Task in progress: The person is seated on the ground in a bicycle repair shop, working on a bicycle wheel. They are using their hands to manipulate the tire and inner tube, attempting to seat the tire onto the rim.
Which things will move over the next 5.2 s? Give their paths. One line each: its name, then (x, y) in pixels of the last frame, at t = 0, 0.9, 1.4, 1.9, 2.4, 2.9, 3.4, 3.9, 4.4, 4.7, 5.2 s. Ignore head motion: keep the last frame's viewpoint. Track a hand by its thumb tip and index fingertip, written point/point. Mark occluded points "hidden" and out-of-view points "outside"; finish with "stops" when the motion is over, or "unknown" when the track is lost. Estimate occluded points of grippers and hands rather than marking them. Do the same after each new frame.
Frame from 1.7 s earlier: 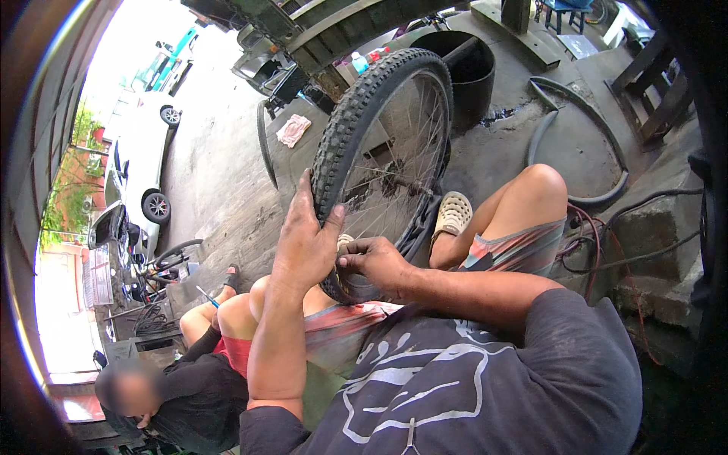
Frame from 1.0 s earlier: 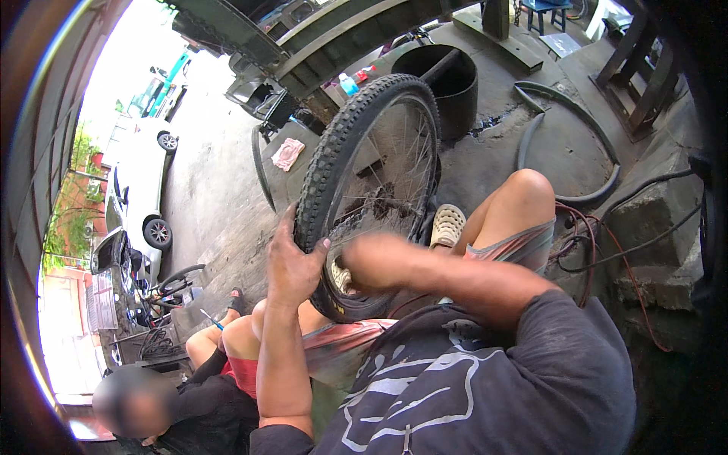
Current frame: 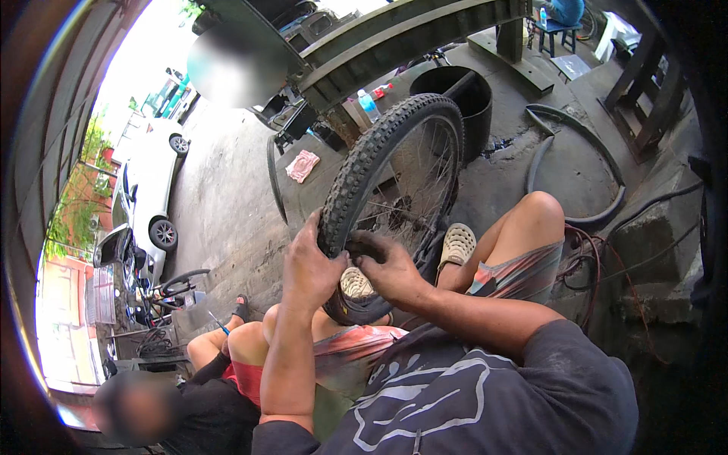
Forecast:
bicycle wheel with knobby black tire: (392, 199) (399, 218) (397, 221) (399, 195) (409, 198) (399, 214) (400, 215) (402, 216) (400, 215) (393, 218) (385, 217)
left hand: (340, 251)/(317, 214) (348, 258)/(339, 224) (350, 257)/(337, 233) (346, 251)/(325, 224) (356, 267)/(321, 232) (361, 237)/(340, 204) (342, 246)/(332, 210) (362, 216)/(356, 194) (355, 226)/(348, 188) (330, 273)/(308, 247) (334, 242)/(319, 201)
right hand: (360, 258)/(350, 239) (368, 230)/(325, 199) (386, 213)/(355, 196) (363, 230)/(358, 207) (357, 222)/(351, 221) (391, 173)/(378, 149) (396, 188)/(382, 178) (395, 189)/(381, 186) (400, 176)/(390, 180) (402, 186)/(378, 184) (380, 180)/(346, 167)

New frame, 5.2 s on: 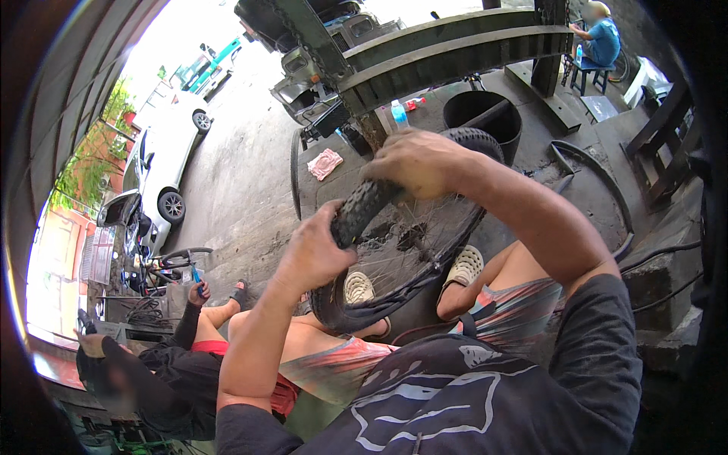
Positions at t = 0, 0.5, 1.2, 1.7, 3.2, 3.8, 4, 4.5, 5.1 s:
bicycle wheel with knobby black tire: (404, 230) (413, 213) (421, 215) (424, 228) (418, 209) (419, 213) (425, 219) (425, 215) (412, 235)
left hand: (351, 247)/(341, 205) (369, 220)/(344, 190) (371, 228)/(351, 187) (373, 241)/(370, 205) (368, 237)/(336, 192) (367, 236)/(345, 223) (374, 243)/(355, 226) (373, 236)/(356, 222) (375, 241)/(367, 220)
right hand: (404, 194)/(374, 176) (359, 261)/(355, 241) (365, 265)/(348, 248) (394, 195)/(366, 172) (373, 255)/(358, 238) (366, 265)/(349, 260) (363, 273)/(350, 270) (369, 263)/(358, 259) (399, 213)/(383, 201)

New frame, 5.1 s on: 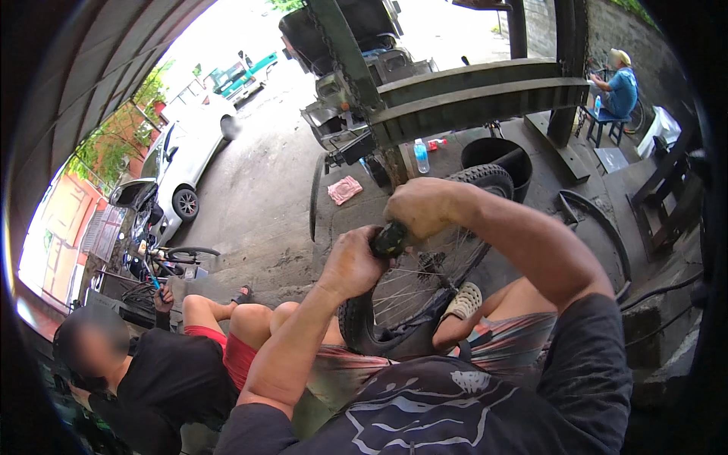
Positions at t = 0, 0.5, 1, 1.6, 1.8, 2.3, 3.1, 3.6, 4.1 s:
left hand: (391, 259)/(386, 239) (368, 277)/(361, 251) (366, 278)/(352, 250) (379, 226)/(362, 203) (386, 231)/(368, 208) (376, 255)/(367, 207) (372, 263)/(365, 239) (366, 265)/(357, 254) (353, 286)/(332, 249)
right hand: (415, 238)/(402, 225) (406, 239)/(394, 223) (395, 247)/(388, 236) (367, 286)/(364, 269) (366, 282)/(358, 272) (387, 304)/(392, 289) (405, 236)/(393, 228) (383, 247)/(370, 212) (390, 263)/(390, 251)

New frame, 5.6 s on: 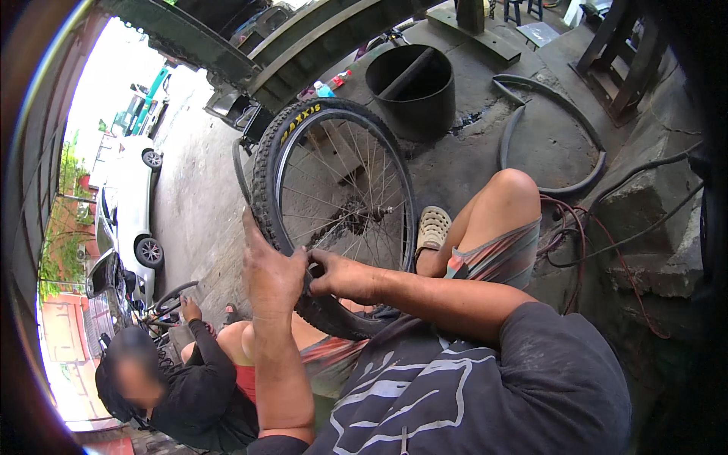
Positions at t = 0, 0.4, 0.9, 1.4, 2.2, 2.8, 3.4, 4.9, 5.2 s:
bicycle wheel with knobby black tire: (338, 214) (335, 205) (329, 216) (328, 226) (325, 235) (329, 234) (340, 223) (335, 203) (337, 203)
left hand: (298, 242)/(245, 206) (277, 219)/(241, 171) (277, 220)/(265, 194) (283, 233)/(276, 219) (293, 235)/(284, 229) (285, 257)/(273, 255) (283, 238)/(269, 227) (282, 225)/(254, 199) (285, 205)/(269, 185)
right hand: (308, 289)/(299, 261) (287, 166)/(255, 157) (298, 184)/(294, 175) (300, 207)/(292, 196) (296, 212)/(291, 205) (302, 220)/(295, 213) (299, 205)/(294, 199) (315, 239)/(301, 214) (295, 171)/(280, 166)

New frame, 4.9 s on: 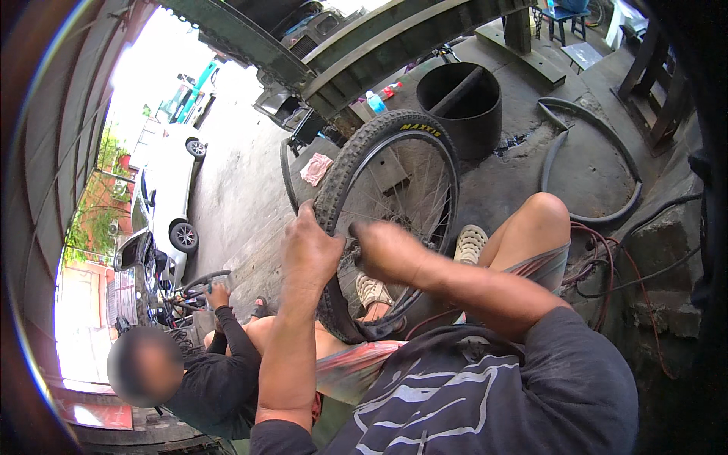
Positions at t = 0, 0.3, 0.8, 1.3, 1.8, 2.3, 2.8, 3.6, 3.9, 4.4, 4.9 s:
bicycle wheel with knobby black tire: (387, 218) (389, 218) (399, 226) (386, 240) (379, 232) (389, 234) (394, 234) (384, 218) (393, 215) (390, 226) (383, 231)
left hand: (334, 233)/(309, 204) (339, 214)/(325, 194) (342, 231)/(334, 204) (342, 242)/(336, 222) (344, 223)/(337, 204) (343, 239)/(332, 222) (338, 249)/(325, 223) (350, 205)/(333, 207) (357, 191)/(337, 202) (354, 189)/(326, 196) (346, 219)/(315, 157)
right hand: (363, 249)/(353, 224) (352, 183)/(338, 176) (377, 200)/(370, 190) (375, 213)/(367, 200) (378, 194)/(355, 180) (360, 209)/(358, 197) (367, 205)/(363, 197) (373, 205)/(373, 175) (362, 256)/(355, 244) (361, 268)/(345, 265) (383, 258)/(378, 256)

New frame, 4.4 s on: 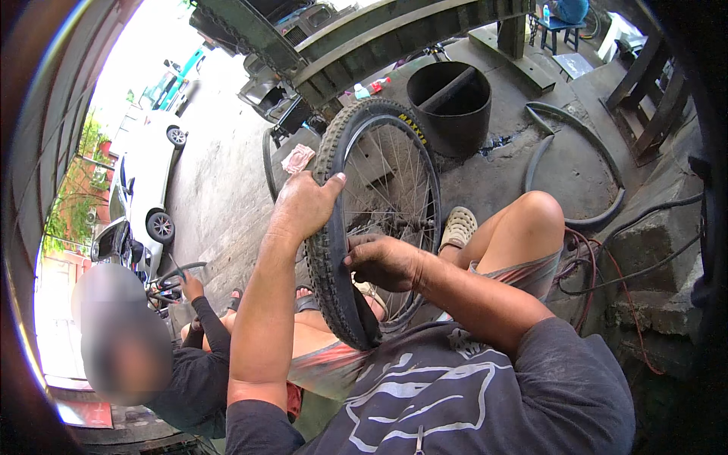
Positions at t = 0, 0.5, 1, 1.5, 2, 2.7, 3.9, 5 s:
bicycle wheel with knobby black tire: (375, 218) (368, 223) (356, 229) (362, 219) (385, 214) (374, 229) (346, 233) (394, 175)
left hand: (340, 179)/(310, 187) (331, 210)/(302, 146) (306, 198)/(287, 157) (306, 217)/(278, 165) (322, 210)/(315, 170) (325, 240)/(315, 209) (287, 236)/(274, 176) (315, 250)/(300, 227)
right hand: (346, 260)/(330, 257) (368, 251)/(362, 248) (347, 306)/(345, 307) (354, 262)/(336, 242) (370, 179)/(354, 160) (362, 205)/(350, 191) (387, 184)/(359, 143) (508, 112)/(503, 92)

